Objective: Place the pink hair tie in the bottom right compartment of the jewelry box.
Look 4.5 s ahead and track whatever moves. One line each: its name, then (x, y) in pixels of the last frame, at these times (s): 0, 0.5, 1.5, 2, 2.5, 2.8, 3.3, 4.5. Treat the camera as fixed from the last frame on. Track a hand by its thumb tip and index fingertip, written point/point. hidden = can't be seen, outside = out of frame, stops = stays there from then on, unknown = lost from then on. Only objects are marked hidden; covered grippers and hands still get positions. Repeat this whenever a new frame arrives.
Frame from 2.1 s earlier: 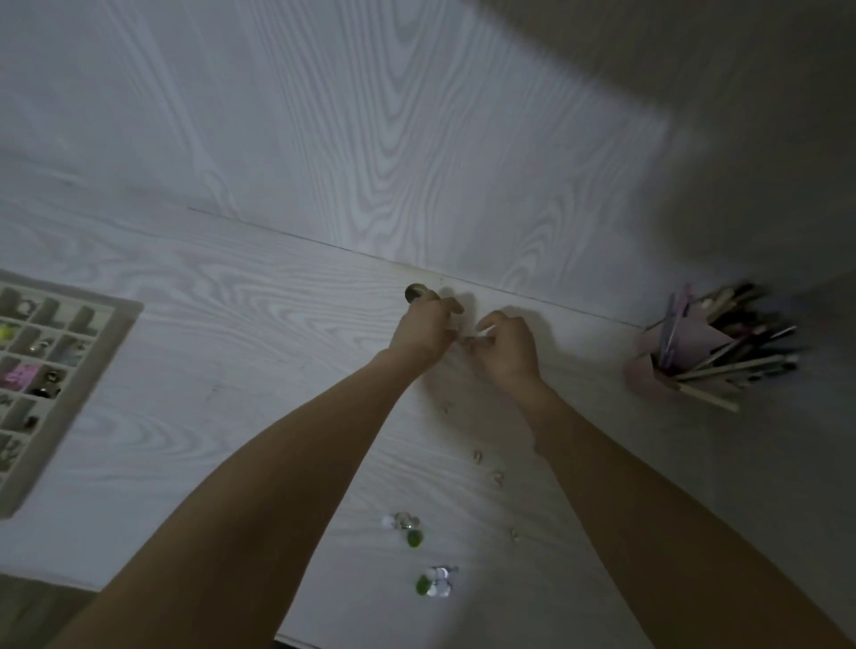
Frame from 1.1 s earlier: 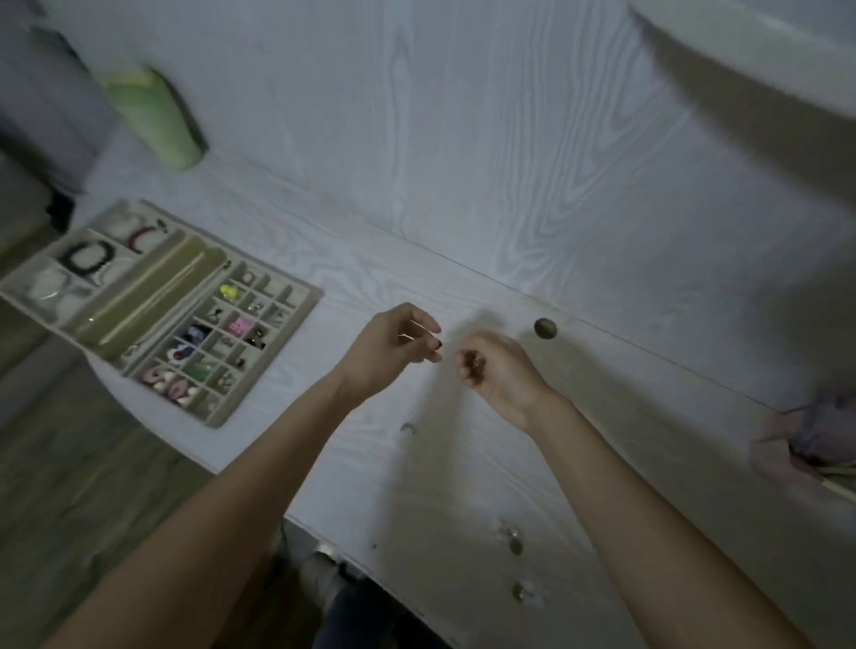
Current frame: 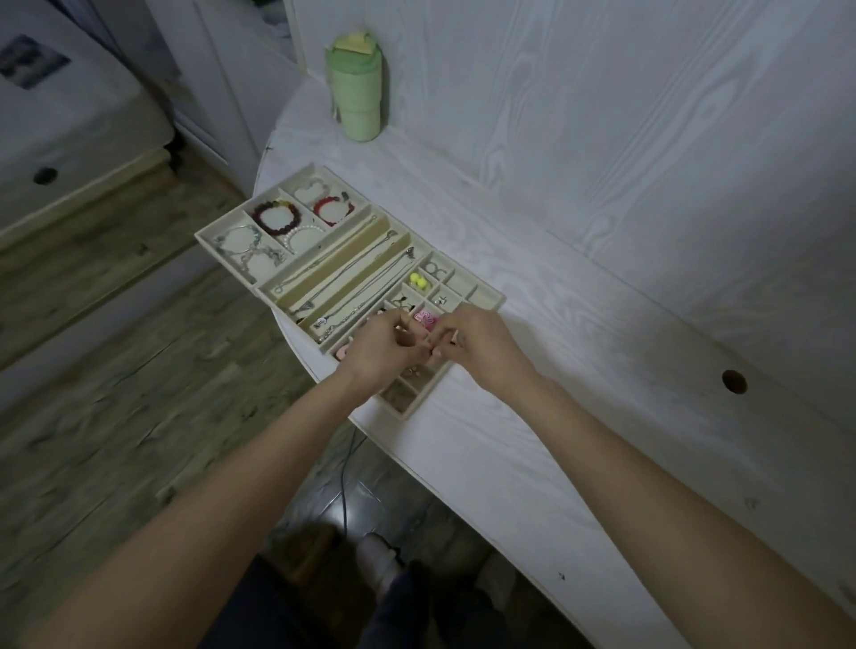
left hand: (428, 353)/(422, 338) (429, 345)/(419, 330) (387, 368)/(414, 339) (386, 364)/(415, 335) (383, 361)/(412, 341) (384, 361)/(412, 342) (386, 359)/(413, 341) (436, 331)/(436, 326)
right hand: (436, 350)/(432, 347) (435, 338)/(432, 333) (434, 351)/(434, 350) (434, 347)/(429, 342) (448, 341)/(435, 342) (447, 341)/(430, 336) (442, 341)/(426, 338) (439, 332)/(426, 317)

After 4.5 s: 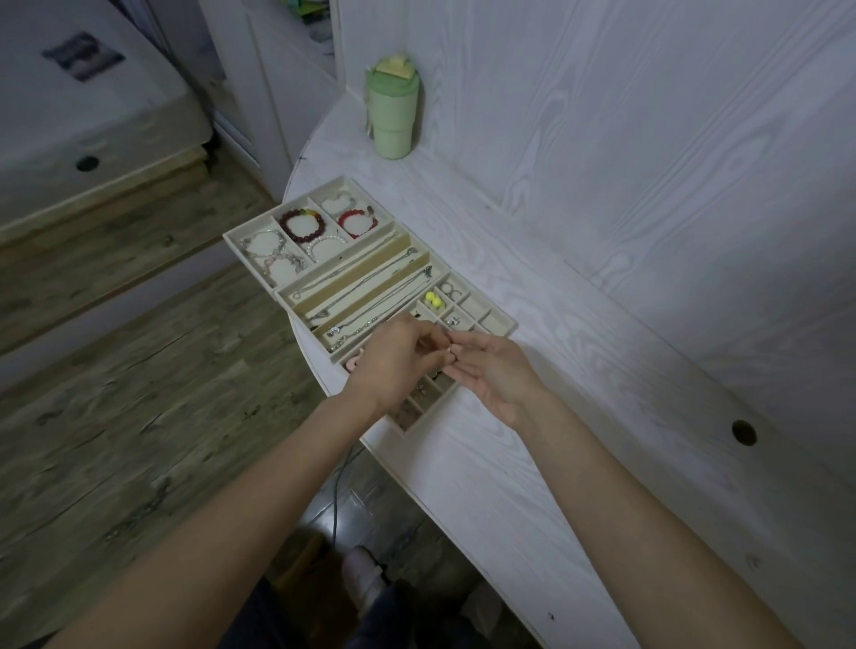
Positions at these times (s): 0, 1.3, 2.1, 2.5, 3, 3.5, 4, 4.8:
left hand: (448, 352)/(447, 346) (444, 339)/(440, 341) (397, 357)/(418, 357) (391, 364)/(421, 350) (391, 369)/(428, 349) (391, 367)/(424, 344) (386, 368)/(427, 347) (389, 376)/(430, 351)
right hand: (450, 353)/(439, 337) (445, 346)/(444, 333) (455, 366)/(452, 361) (446, 375)/(439, 376) (447, 375)/(433, 381) (440, 374)/(430, 375) (466, 371)/(451, 381) (465, 377)/(453, 385)

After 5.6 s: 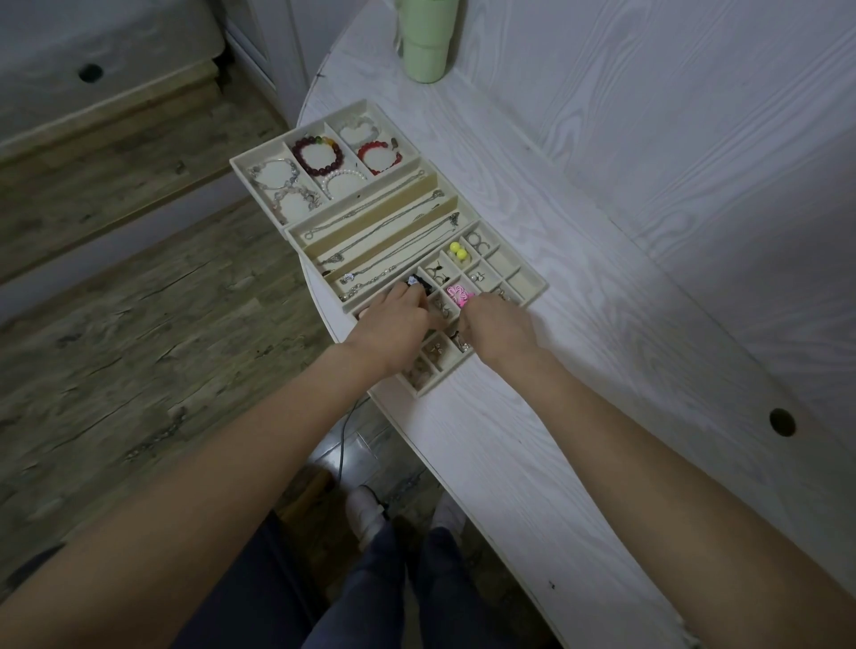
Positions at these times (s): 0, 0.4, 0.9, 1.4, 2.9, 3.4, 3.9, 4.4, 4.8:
left hand: (409, 328)/(453, 309) (420, 330)/(464, 311) (423, 335)/(455, 322) (447, 329)/(459, 328) (435, 334)/(463, 328) (425, 339)/(458, 326) (473, 337)/(487, 330) (696, 490)/(693, 470) (769, 601)/(810, 565)
right hand: (486, 332)/(472, 337) (482, 333)/(478, 337) (486, 328)/(471, 327) (479, 322)/(467, 321) (476, 328)/(472, 337) (475, 335)/(485, 339) (523, 343)/(509, 333) (749, 548)/(736, 514) outside

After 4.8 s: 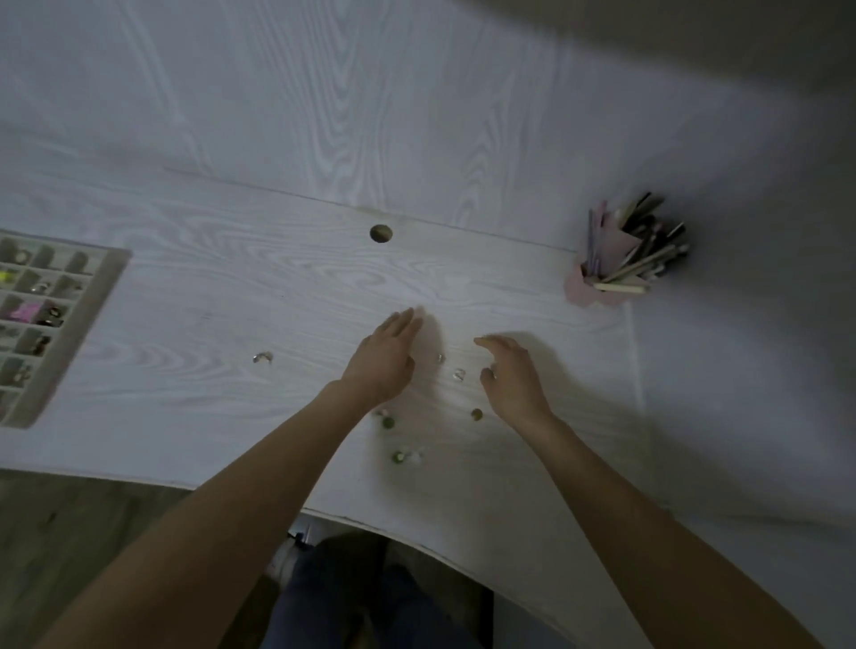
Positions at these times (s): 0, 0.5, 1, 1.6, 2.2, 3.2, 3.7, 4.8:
silver stud earring: (459, 375) (459, 374) (442, 362) (131, 337) outside outside outside hidden
left hand: (404, 354)/(417, 311) (391, 350)/(397, 347) (405, 353)/(399, 353) (129, 337)/(106, 336) outside outside outside outside
right hand: (491, 366)/(477, 337) (459, 367)/(461, 368) (440, 369)/(435, 368) (120, 341)/(132, 335) outside outside/(2, 347) outside (18, 321)/(13, 335)

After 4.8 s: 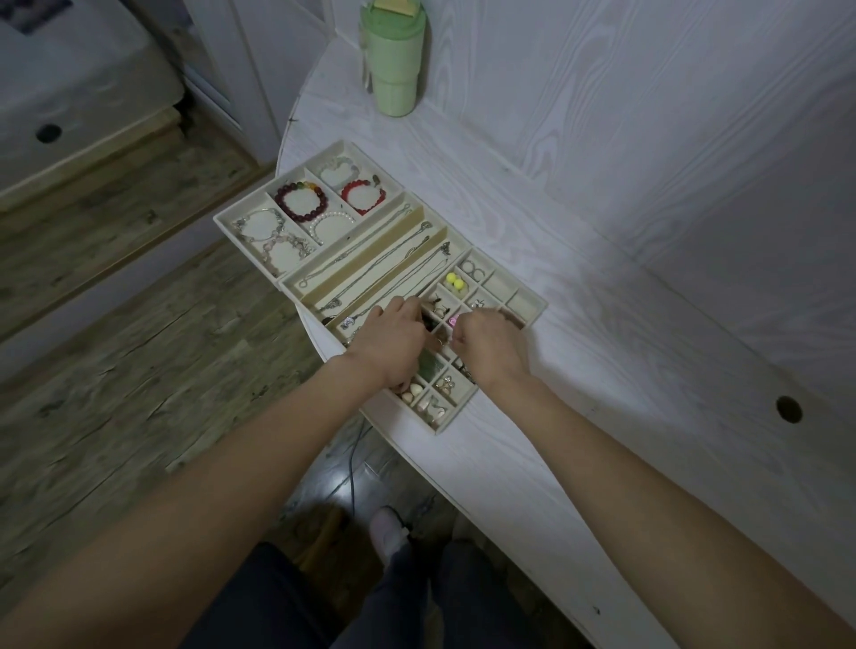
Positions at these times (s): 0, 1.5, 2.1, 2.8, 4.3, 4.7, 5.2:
left hand: (413, 348)/(433, 334) (405, 341)/(434, 318) (392, 349)/(429, 320) (403, 345)/(432, 320) (409, 349)/(439, 330) (411, 348)/(438, 330) (425, 349)/(464, 322)
right hand: (468, 339)/(463, 351) (462, 329)/(459, 321) (456, 333)/(453, 333) (458, 345)/(447, 346) (448, 343)/(441, 340) (457, 341)/(453, 345) (478, 335)/(472, 338)

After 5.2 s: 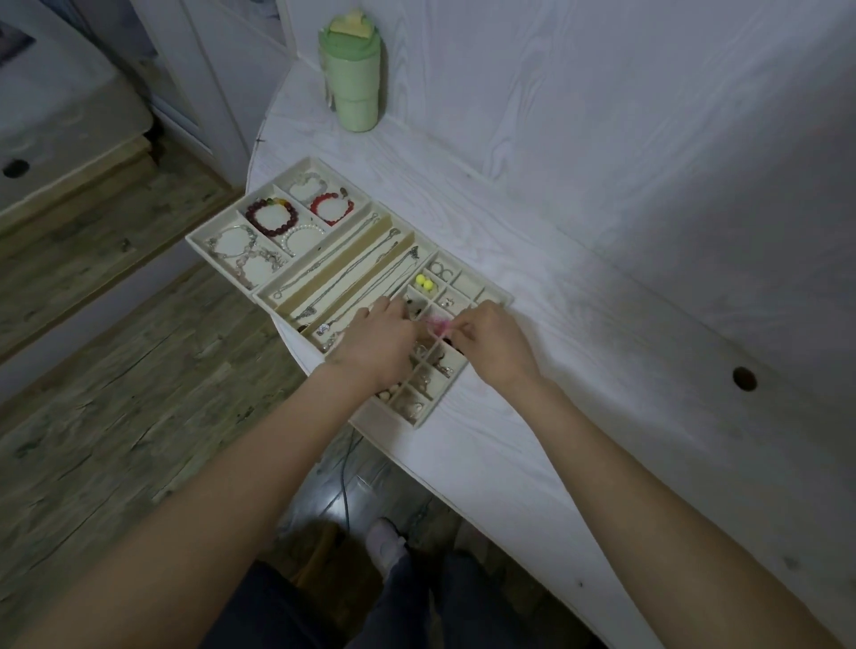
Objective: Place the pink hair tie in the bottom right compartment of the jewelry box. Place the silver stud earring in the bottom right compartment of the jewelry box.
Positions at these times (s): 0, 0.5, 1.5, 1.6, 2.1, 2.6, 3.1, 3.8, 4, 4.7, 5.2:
small silver hoop earring: hidden outside outside outside (835, 555) (502, 443) (447, 382) (460, 385) (456, 381) hidden hidden
left hand: (399, 346)/(435, 319) (669, 426)/(677, 415) (788, 570)/(782, 555) (802, 565)/(790, 552) (746, 501)/(758, 476) (486, 426)/(496, 370) (440, 377)/(442, 379) (448, 377)/(449, 372) (455, 381)/(441, 368) (400, 377)/(419, 348) (399, 375)/(427, 344)
right hand: (449, 330)/(444, 333) (736, 475)/(715, 448) outside/(845, 609) outside/(836, 596) (743, 489)/(729, 515) (482, 418)/(483, 431) (440, 369)/(433, 372) (452, 374)/(453, 376) (452, 371)/(449, 372) (461, 353)/(458, 366) (476, 345)/(461, 361)

